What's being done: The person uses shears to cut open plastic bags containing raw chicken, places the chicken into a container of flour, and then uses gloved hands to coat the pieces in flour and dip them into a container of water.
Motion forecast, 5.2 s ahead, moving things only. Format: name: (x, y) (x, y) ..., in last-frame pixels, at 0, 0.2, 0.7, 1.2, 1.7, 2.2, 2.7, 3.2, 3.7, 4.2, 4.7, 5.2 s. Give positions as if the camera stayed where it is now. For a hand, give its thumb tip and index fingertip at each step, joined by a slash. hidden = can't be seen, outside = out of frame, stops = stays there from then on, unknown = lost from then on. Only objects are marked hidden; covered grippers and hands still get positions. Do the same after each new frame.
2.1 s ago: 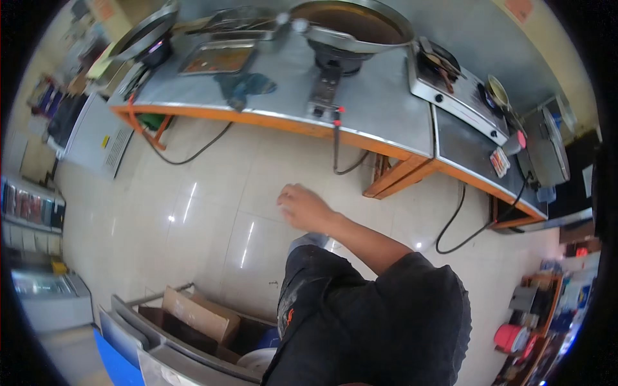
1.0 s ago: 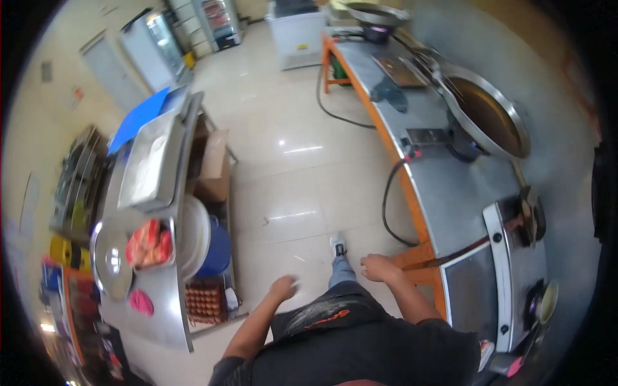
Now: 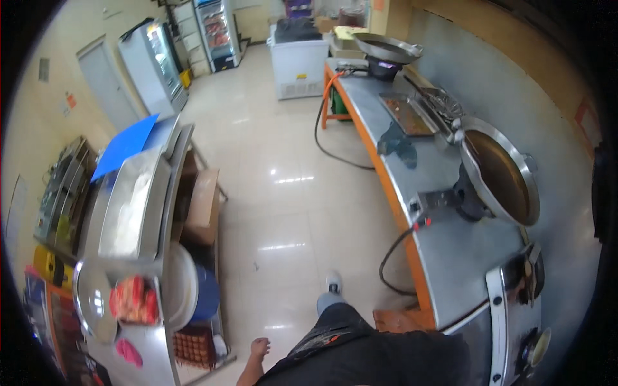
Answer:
metal kitchen shears: (350, 69) (350, 69) (350, 69) (350, 69) (340, 69) (329, 66) (271, 102) (187, 189) (104, 251) (96, 306) (97, 324) (97, 325)
left hand: (266, 339)/(269, 339) (252, 308)/(254, 310) (260, 226)/(260, 234) (325, 79)/(326, 83) (336, 85)/(338, 87) (340, 81)/(342, 85) (283, 104)/(265, 116) (185, 197)/(183, 203) (110, 244)/(106, 249) (109, 316)/(110, 311) (116, 333)/(116, 329) (110, 332)/(110, 324)
right hand: (386, 326)/(389, 326) (361, 281)/(365, 281) (321, 136)/(322, 138) (334, 69)/(334, 69) (337, 73)/(340, 69) (324, 69)/(331, 66) (266, 100)/(270, 94) (191, 178)/(186, 190) (126, 249)/(129, 249) (106, 310)/(112, 314) (97, 328)/(99, 331) (96, 320)/(97, 324)

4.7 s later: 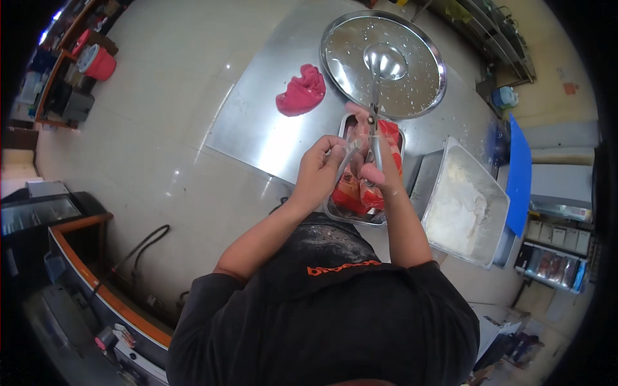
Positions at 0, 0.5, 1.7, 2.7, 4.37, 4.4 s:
metal kitchen shears: (369, 140) (368, 150) (369, 148) (379, 159) (457, 219) (457, 220)
red and clear plastic chicken bag: (372, 164) (372, 164) (372, 164) (372, 164) (355, 164) (355, 163)
left hand: (341, 147)/(348, 148) (346, 146)/(360, 155) (337, 159)/(334, 160) (340, 163)/(336, 162) (378, 128)/(380, 126) (378, 127)/(380, 124)
right hand: (365, 171)/(354, 106) (378, 147)/(368, 128) (375, 143)/(371, 134) (376, 159)/(376, 151) (445, 240)/(428, 226) (444, 239)/(429, 226)

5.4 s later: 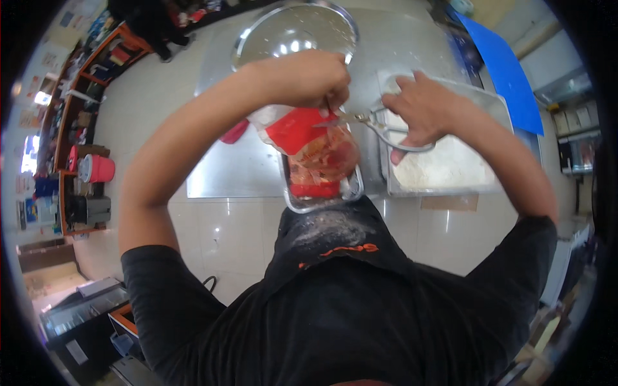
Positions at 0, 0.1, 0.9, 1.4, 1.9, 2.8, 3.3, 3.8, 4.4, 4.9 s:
metal kitchen shears: (372, 121) (371, 121) (361, 110) (328, 122) (401, 47) hidden hidden hidden hidden hidden
red and clear plastic chicken bag: (314, 140) (316, 144) (301, 130) (303, 128) (316, 125) (333, 127) (335, 126) (344, 132) (346, 97) (454, 73)
left hand: (319, 100)/(326, 102) (316, 101)/(324, 108) (302, 99)/(309, 100) (308, 85)/(318, 84) (264, 66)/(267, 65) (262, 61)/(267, 59) (264, 59)/(265, 57) (280, 48)/(279, 44) outside (447, 28)/(424, 17)
right hand: (397, 161)/(399, 105) (406, 159)/(406, 102) (401, 156)/(414, 97) (341, 147)/(367, 132) (397, 54)/(416, 54) (432, 125)/(431, 124) (439, 123)/(437, 121) (493, 140)/(495, 134) (372, 78)/(317, 67) (481, 79)/(470, 55)

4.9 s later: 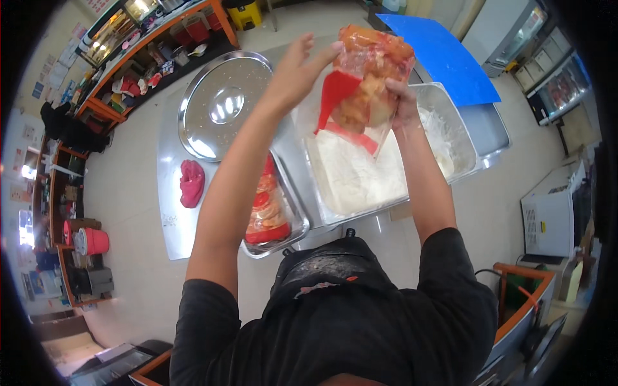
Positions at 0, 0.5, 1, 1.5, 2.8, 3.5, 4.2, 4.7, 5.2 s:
metal kitchen shears: hidden hidden hidden hidden (314, 89) (293, 65) (285, 166) (347, 199) (381, 202)
red and clear plastic chicken bag: (365, 85) (366, 90) (344, 81) (164, 180) (181, 220) stops
left hand: (328, 47)/(312, 43) (349, 19)/(357, 27) (309, 59)/(292, 36) (153, 201)/(154, 191) (236, 339)/(241, 341) (215, 317)/(212, 320) (274, 160)/(286, 151) (260, 170)/(260, 158) (266, 160)/(262, 151)
right hand: (388, 81)/(375, 59) (386, 60)/(377, 45) (346, 58)/(344, 23) (308, 149)/(308, 121) (324, 107)/(327, 101) (301, 70)/(304, 62) (310, 184)/(312, 168) (339, 218)/(345, 216) (369, 225)/(377, 222)

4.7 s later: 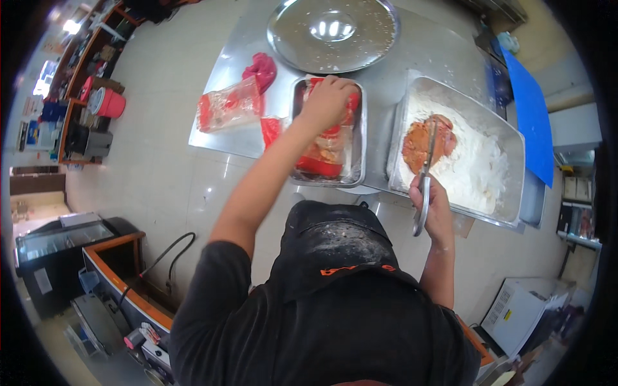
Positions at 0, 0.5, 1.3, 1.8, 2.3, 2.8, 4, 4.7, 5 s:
metal kitchen shears: (426, 176) (441, 197) (439, 196) (439, 188) (406, 133) (398, 112) (430, 76) stops
red and clear plastic chicken bag: (328, 140) (315, 133) (320, 134) (316, 130) (334, 121) (333, 125) (349, 107) (355, 117) (349, 99)
red plastic bag top strip: hidden hidden hidden hidden hidden hidden (241, 120) (253, 115) (253, 115)
left hand: (348, 100)/(354, 90) (346, 96)/(346, 86) (351, 94)/(341, 92) (354, 99)/(342, 92) (373, 102)/(365, 96) (385, 110)/(375, 100) (225, 83)/(230, 94) (302, 124)/(301, 121) (311, 107)/(336, 122)
right hand: (410, 188)/(414, 189) (424, 210)/(431, 212) (422, 208)/(428, 210) (419, 208)/(430, 206) (413, 177)/(432, 146) (406, 143)/(435, 116) (437, 76)/(446, 73) (354, 72)/(364, 81) (346, 69)/(357, 84)

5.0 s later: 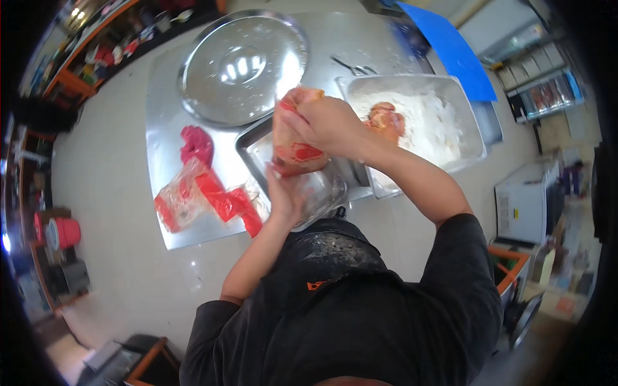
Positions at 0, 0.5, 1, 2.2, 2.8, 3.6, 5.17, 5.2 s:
red and clear plastic chicken bag: (297, 135) (369, 131) (416, 92) (269, 162) (303, 154) stops
clear plastic glove: hidden hidden hidden hidden (440, 109) (464, 134) (469, 125) (469, 124)
left hand: (267, 163)/(293, 160) (352, 82)/(343, 101) (498, 62)/(466, 55) (259, 195)/(245, 190) (423, 113)/(422, 104) (464, 157)/(469, 153) (473, 149)/(475, 146) (473, 150)/(474, 147)
right hand: (292, 116)/(306, 123) (417, 121)/(401, 133) (429, 127)/(421, 134) (466, 127)/(463, 132) (451, 110)/(447, 104) (473, 136)/(464, 127) (474, 106)/(450, 102) (471, 106)/(448, 103)

